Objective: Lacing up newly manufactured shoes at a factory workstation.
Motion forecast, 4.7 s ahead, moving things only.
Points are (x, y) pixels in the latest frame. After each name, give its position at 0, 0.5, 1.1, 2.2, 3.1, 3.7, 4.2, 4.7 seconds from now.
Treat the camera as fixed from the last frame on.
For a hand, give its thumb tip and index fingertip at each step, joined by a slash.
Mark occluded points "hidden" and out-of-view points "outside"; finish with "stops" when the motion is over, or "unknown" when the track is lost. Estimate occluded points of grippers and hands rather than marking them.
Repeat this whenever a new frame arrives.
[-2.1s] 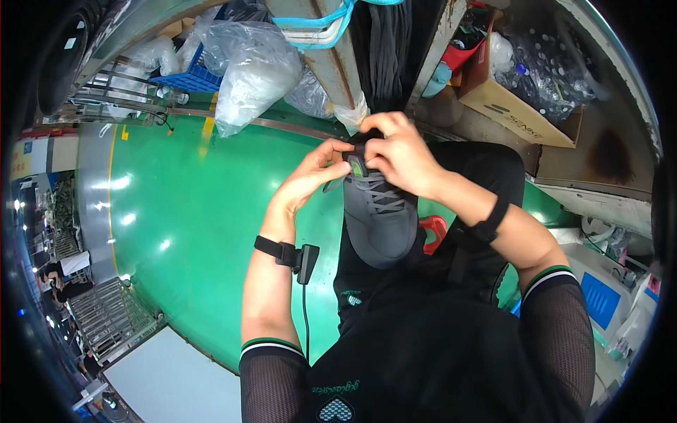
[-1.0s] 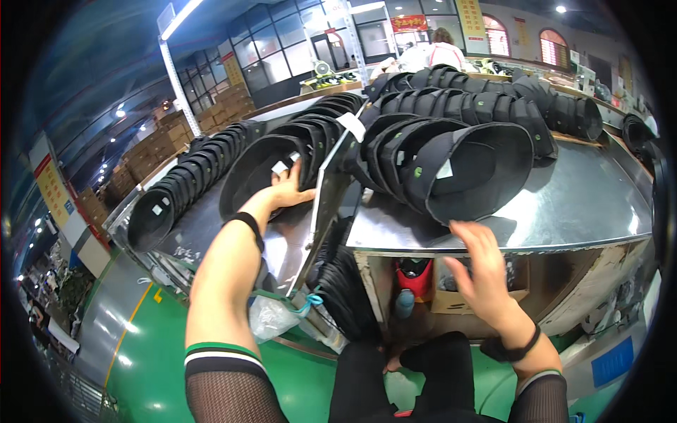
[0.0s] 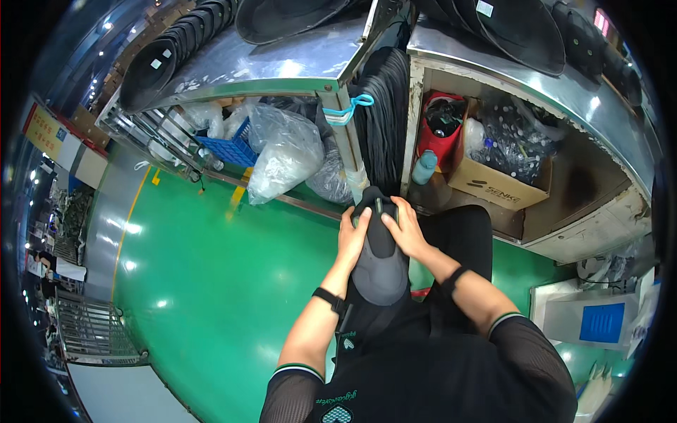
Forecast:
grey shoe upper with green accents (second): (379, 249) (382, 243) (369, 244) (369, 244) (380, 235) (379, 254) (379, 240) (381, 241)
grey shoelace: hidden (382, 116) (358, 299) (384, 302) (380, 304) (355, 319) (383, 299) (387, 296)
left hand: (371, 212)/(355, 204) (361, 215)/(350, 208) (222, 334)/(224, 331) (297, 273)/(299, 274) (364, 252)/(360, 255) (378, 256)/(380, 241) (384, 240)/(379, 228) (383, 228)/(381, 225)
right hand: (385, 220)/(397, 197) (391, 136)/(395, 133) (480, 183)/(474, 187) (435, 228)/(428, 224) (403, 255)/(402, 252) (413, 248)/(403, 238) (409, 239)/(406, 227) (414, 237)/(408, 226)

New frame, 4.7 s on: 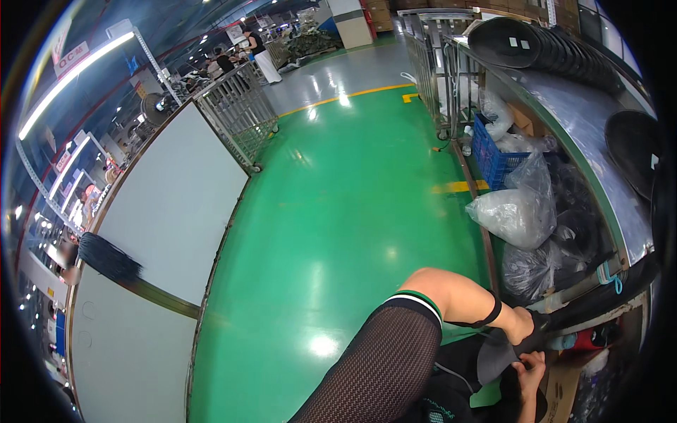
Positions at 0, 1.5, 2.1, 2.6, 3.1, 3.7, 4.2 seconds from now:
grey shoelace: (453, 373) (445, 370) (542, 360) (519, 361) (495, 359) (592, 356) hidden
left hand: (512, 340)/(513, 336) (518, 344)/(521, 340) (456, 399)/(472, 384) (447, 396)/(483, 390) (445, 398)/(465, 390) (452, 395)/(468, 385) (452, 394)/(468, 384)
right hand: (513, 368)/(521, 358) (514, 342)/(509, 345) (580, 362)/(575, 361) unknown

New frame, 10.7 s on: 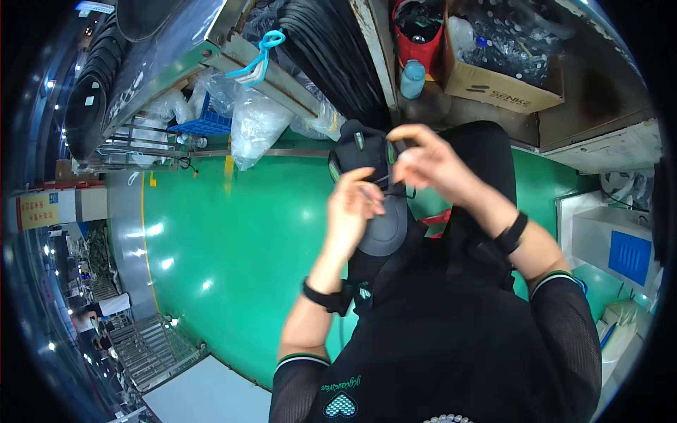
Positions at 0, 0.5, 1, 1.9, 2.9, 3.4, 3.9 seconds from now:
grey shoelace: (385, 188) (373, 194) (372, 195) (378, 195) (390, 186) stops
left hand: (370, 188)/(369, 169) (297, 200)/(295, 196) (342, 195)/(339, 199) (350, 192)/(345, 186) (364, 177)/(365, 154) (355, 176)/(356, 173) (368, 172)/(366, 165)
right hand: (404, 156)/(392, 145) (418, 157)/(416, 156) (400, 177)/(402, 176) (400, 184)/(400, 172) (385, 224)/(387, 224) (402, 187)/(398, 186) (399, 184)/(397, 181)

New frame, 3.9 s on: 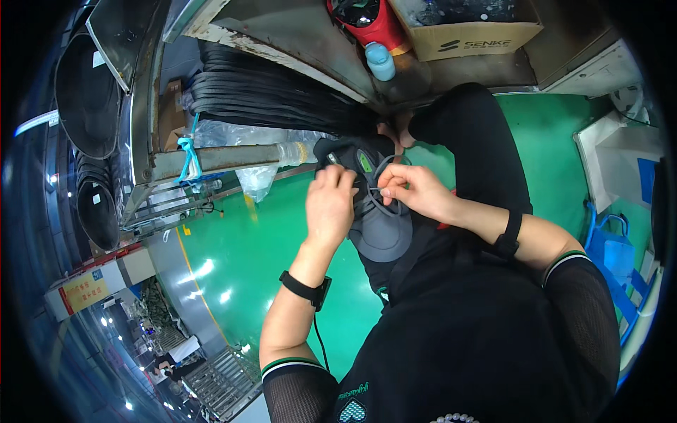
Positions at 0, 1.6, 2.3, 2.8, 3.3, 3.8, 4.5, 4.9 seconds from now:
grey shoelace: (377, 195) (369, 200) (356, 194) (367, 194) (362, 199) (366, 193) (360, 200) (357, 205)
left hand: (352, 187)/(348, 181) (354, 190)/(347, 188) (243, 292)/(242, 296) (353, 208)/(348, 201) (349, 217)/(344, 214) (244, 279)/(245, 276) (334, 199)/(330, 199) (329, 199)/(327, 186)
right hand: (384, 190)/(382, 188) (359, 177)/(347, 163) (530, 41)/(523, 36) (378, 195)/(393, 185) (375, 185)/(388, 186) (379, 175)/(390, 183) (380, 166)/(382, 164) (370, 171)/(367, 167)

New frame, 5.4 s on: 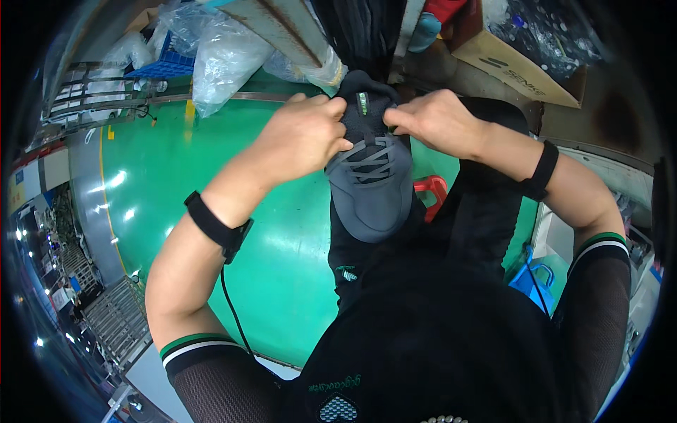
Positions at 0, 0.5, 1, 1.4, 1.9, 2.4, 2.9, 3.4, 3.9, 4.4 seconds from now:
grey shoelace: (368, 162) (373, 163) (365, 169) (354, 170) (382, 147) (371, 155) stops
left hand: (341, 152)/(329, 140) (346, 137)/(340, 135) (324, 148)/(329, 140) (328, 152)/(328, 137) (340, 146)/(345, 136) (322, 132)/(319, 130) (320, 143)/(319, 147) (330, 130)/(321, 137) (332, 139)/(334, 122) (339, 131)/(330, 127)
right hand: (402, 132)/(396, 120) (400, 139)/(410, 124) (353, 127)/(355, 142) (348, 147)/(350, 144) (515, 95)/(506, 104) (406, 123)/(409, 125) (403, 120)/(410, 121) (402, 131)/(399, 125) (401, 126)/(396, 110) (402, 119)/(393, 107)

